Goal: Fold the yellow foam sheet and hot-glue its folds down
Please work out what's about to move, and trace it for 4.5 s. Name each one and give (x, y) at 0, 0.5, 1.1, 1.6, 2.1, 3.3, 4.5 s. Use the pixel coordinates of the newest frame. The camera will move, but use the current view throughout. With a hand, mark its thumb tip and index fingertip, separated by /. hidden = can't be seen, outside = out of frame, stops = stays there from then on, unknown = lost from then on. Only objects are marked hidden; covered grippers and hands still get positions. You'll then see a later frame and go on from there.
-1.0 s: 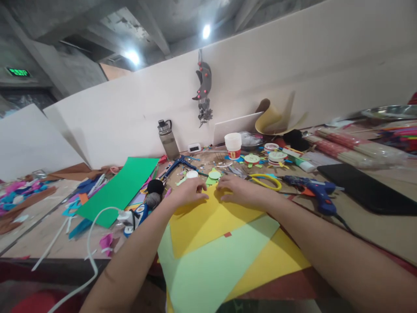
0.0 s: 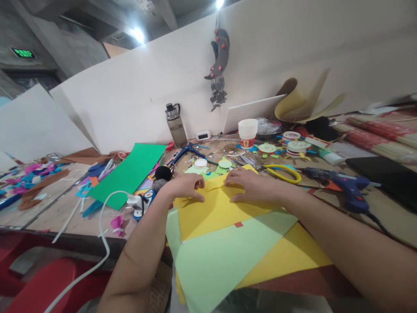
yellow foam sheet: (218, 205) (220, 204) (222, 206) (222, 210) (231, 205) (247, 208) (245, 210)
left hand: (205, 199)/(202, 189) (204, 186)/(202, 183) (213, 181)/(213, 180) (219, 185)/(219, 181) (214, 182)/(204, 187) (221, 183)/(205, 187) (216, 182)/(210, 187)
right hand: (232, 200)/(224, 186) (226, 177)/(224, 176) (228, 177)/(226, 178) (227, 180)/(223, 178) (234, 168)/(234, 174) (221, 176)/(223, 183) (221, 176)/(225, 182)

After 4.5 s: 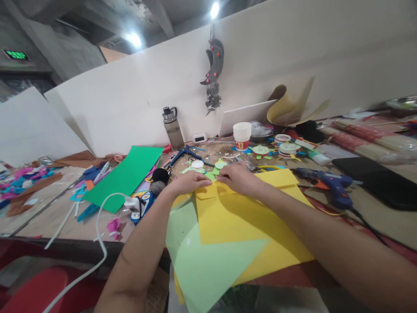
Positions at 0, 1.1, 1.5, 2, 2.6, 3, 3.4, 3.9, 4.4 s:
yellow foam sheet: (241, 210) (220, 195) (216, 200) (218, 200) (218, 194) (216, 191) stops
left hand: (213, 183)/(207, 189) (193, 180)/(187, 185) (204, 187)/(202, 181) (209, 201)/(213, 193) (210, 200)/(212, 193) (205, 193)/(204, 194) (206, 197)/(202, 195) (202, 196)/(199, 194) (197, 195)/(197, 193)
right hand: (217, 177)/(221, 184) (250, 158)/(254, 158) (231, 221)/(220, 200) (233, 220)/(222, 205) (232, 205)/(230, 208) (223, 188)/(223, 191) (225, 184)/(223, 182) (229, 182)/(230, 183) (229, 183)/(231, 182)

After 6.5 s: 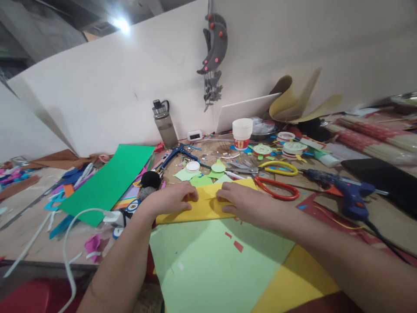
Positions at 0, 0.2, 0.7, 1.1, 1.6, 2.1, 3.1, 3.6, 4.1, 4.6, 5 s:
yellow foam sheet: (208, 202) (208, 202) (211, 201) (210, 201) (209, 202) (212, 203) (211, 191) (222, 158) (229, 167) (235, 167) (250, 170)
left hand: (189, 207)/(195, 203) (189, 209)/(197, 200) (189, 205)/(197, 200) (189, 204)/(198, 199) (199, 208)/(204, 192) (199, 211)/(204, 196) (199, 173)/(193, 171) (208, 154)/(204, 151) (230, 145)/(226, 142) (240, 140)/(234, 138) (259, 143)/(251, 141)
right hand: (223, 205)/(220, 203) (224, 205)/(218, 199) (213, 210)/(206, 204) (210, 209)/(205, 192) (210, 211)/(205, 193) (218, 209)/(213, 201) (245, 145)/(264, 131) (246, 141)/(227, 145) (237, 152)/(236, 155) (248, 133)/(246, 128) (275, 107)/(261, 120)

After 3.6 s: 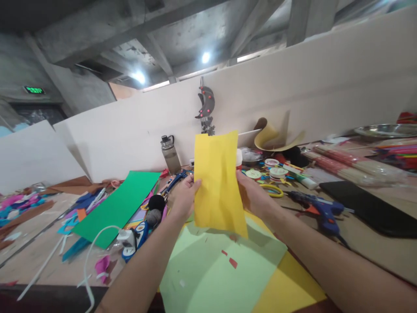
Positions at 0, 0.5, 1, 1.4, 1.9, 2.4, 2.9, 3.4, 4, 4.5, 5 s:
yellow foam sheet: (218, 183) (223, 190) (226, 190) (236, 192) (231, 192) (226, 192) (227, 196) (216, 186) (210, 182) (206, 183) (201, 182)
left hand: (206, 180)/(203, 177) (221, 173)/(220, 170) (227, 170)/(224, 167) (239, 172)/(237, 170) (235, 178)/(232, 171) (230, 176)/(228, 170) (231, 178)/(230, 173) (216, 170)/(215, 167) (211, 170)/(208, 167) (203, 170)/(201, 167) (196, 171)/(196, 167)
right hand: (234, 170)/(221, 172) (228, 178)/(229, 180) (231, 165)/(233, 160) (244, 150)/(239, 156) (235, 154)/(235, 161) (228, 140)/(233, 153) (230, 134)/(233, 148) (220, 161)/(227, 172) (219, 178)/(224, 187) (216, 187)/(220, 194) (216, 190)/(219, 199)

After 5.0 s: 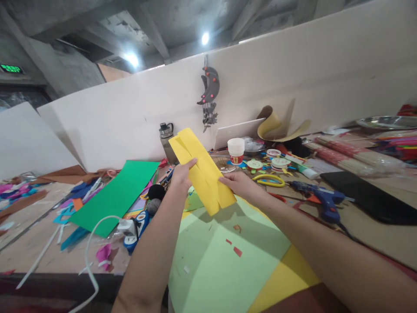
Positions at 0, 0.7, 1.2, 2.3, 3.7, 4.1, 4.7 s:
yellow foam sheet: (202, 171) (196, 172) (190, 170) (191, 165) (195, 162) (196, 162) (212, 180)
left hand: (198, 159)/(197, 156) (190, 161)/(189, 157) (184, 159)/(182, 157) (183, 159)/(179, 156) (185, 157)/(181, 154) (186, 157)/(182, 154) (201, 169)/(199, 165)
right hand: (219, 179)/(221, 188) (218, 180)/(223, 188) (221, 175)/(228, 186) (219, 179)/(218, 174) (224, 172)/(235, 166) (224, 173)/(228, 168) (222, 173)/(227, 181)

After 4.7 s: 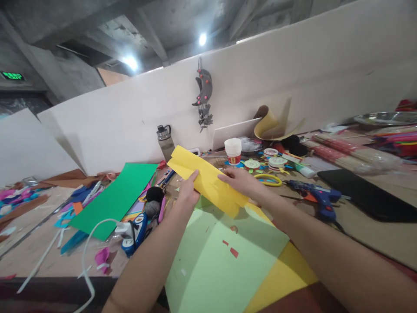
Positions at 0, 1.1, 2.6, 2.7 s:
yellow foam sheet: (208, 181) (228, 206) (228, 198) (227, 197)
left hand: (198, 170)/(196, 167) (218, 183)/(217, 188) (204, 186)/(202, 189) (200, 185)/(197, 189)
right hand: (219, 174)/(224, 182) (219, 184)/(225, 192) (227, 177)/(232, 184) (228, 177)/(233, 183)

